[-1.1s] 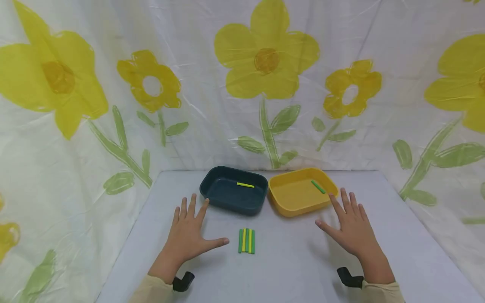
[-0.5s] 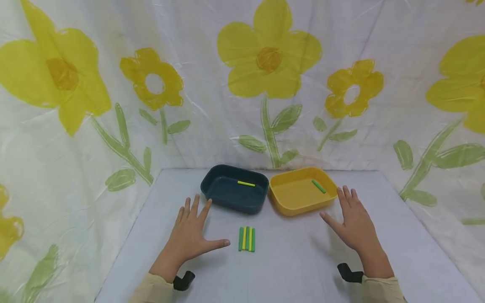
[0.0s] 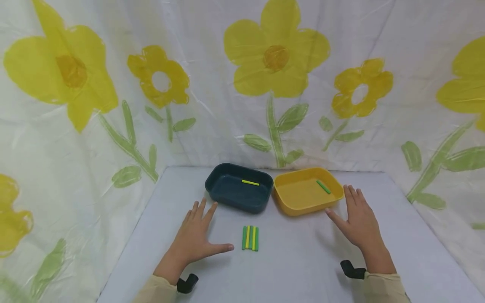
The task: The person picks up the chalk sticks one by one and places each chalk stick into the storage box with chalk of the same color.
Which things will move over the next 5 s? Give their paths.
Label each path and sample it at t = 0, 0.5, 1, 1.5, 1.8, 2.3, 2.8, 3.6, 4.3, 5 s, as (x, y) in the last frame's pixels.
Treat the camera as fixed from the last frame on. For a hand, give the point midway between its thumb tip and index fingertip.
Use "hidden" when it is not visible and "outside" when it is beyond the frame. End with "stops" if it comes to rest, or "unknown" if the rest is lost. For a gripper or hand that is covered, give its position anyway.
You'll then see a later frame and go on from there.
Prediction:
green chalk stick: (244, 237) (244, 237) (244, 237) (244, 237) (244, 237) (244, 237) (244, 237) (244, 236) (249, 228) (258, 219)
left hand: (220, 223) (226, 232) (233, 237) (240, 238) (242, 239) (243, 240) (244, 239) (243, 237) (248, 230) (257, 220)
right hand: (334, 198) (329, 196) (327, 194) (325, 192) (324, 191) (320, 189) (318, 189) unknown

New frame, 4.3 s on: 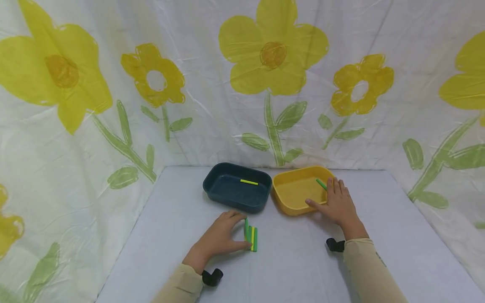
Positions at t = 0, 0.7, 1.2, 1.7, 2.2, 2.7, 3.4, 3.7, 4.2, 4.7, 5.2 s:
green chalk stick: (246, 229) (254, 220) (263, 216) (278, 208) (286, 200) (286, 195) (285, 199) stops
left hand: (246, 231) (254, 220) (263, 216) (277, 207) (285, 200) (286, 195) (287, 195) (284, 196) (275, 200) (263, 213) (258, 222)

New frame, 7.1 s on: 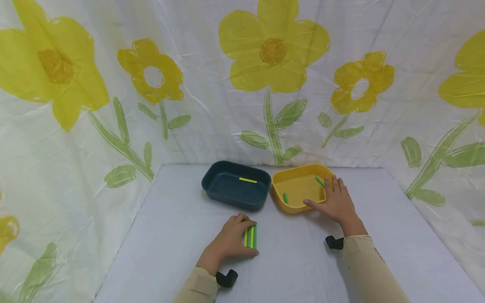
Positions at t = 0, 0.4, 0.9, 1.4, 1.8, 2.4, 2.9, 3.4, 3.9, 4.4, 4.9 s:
green chalk stick: (255, 237) (255, 237) (256, 237) (257, 237) (258, 235) (260, 232) (261, 230) (264, 228) (265, 228) (267, 223) (270, 220)
left hand: (255, 237) (255, 237) (256, 237) (257, 237) (257, 234) (259, 231) (261, 230) (263, 229) (265, 227) (267, 223) (271, 220)

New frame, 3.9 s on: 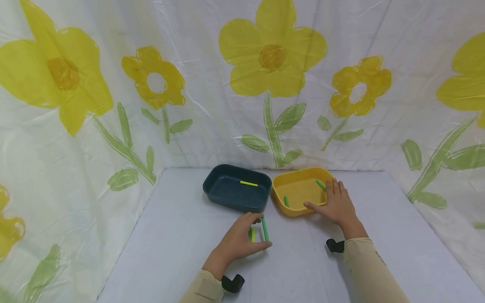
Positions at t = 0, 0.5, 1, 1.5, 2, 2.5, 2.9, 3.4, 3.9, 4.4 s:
green chalk stick: (265, 230) (267, 226) (270, 222) (273, 217) (277, 214) (280, 211) (284, 207) (286, 204) stops
left hand: (265, 229) (267, 226) (271, 222) (273, 218) (277, 214) (281, 211) (284, 207) (285, 204) (287, 202) (287, 199)

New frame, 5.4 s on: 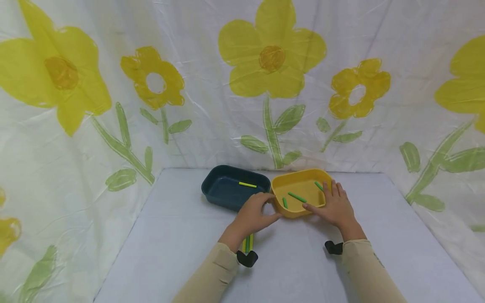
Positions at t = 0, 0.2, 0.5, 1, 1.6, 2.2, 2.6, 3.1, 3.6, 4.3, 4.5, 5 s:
green chalk stick: (248, 242) (248, 242) (248, 242) (248, 242) (248, 242) (247, 240) (248, 239) (248, 239) (250, 237) (255, 230) (256, 228) (259, 226)
left hand: (275, 206) (267, 210) (257, 220) (250, 232) (248, 241) (248, 241) (248, 241) (248, 240) (251, 238) (255, 230) (257, 228) (258, 226)

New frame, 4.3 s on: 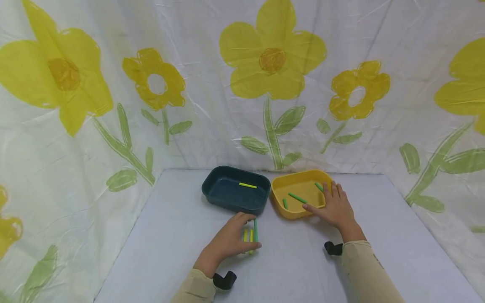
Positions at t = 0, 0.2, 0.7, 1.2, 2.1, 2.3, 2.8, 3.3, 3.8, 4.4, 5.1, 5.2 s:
green chalk stick: (255, 231) (256, 229) (259, 226) (262, 223) (267, 221) (269, 221) (273, 220) (276, 217) (281, 213) (285, 208) (285, 201) (285, 200)
left hand: (256, 231) (257, 228) (258, 226) (262, 223) (268, 221) (269, 221) (272, 220) (277, 218) (281, 214) (284, 209) (285, 201) (286, 200)

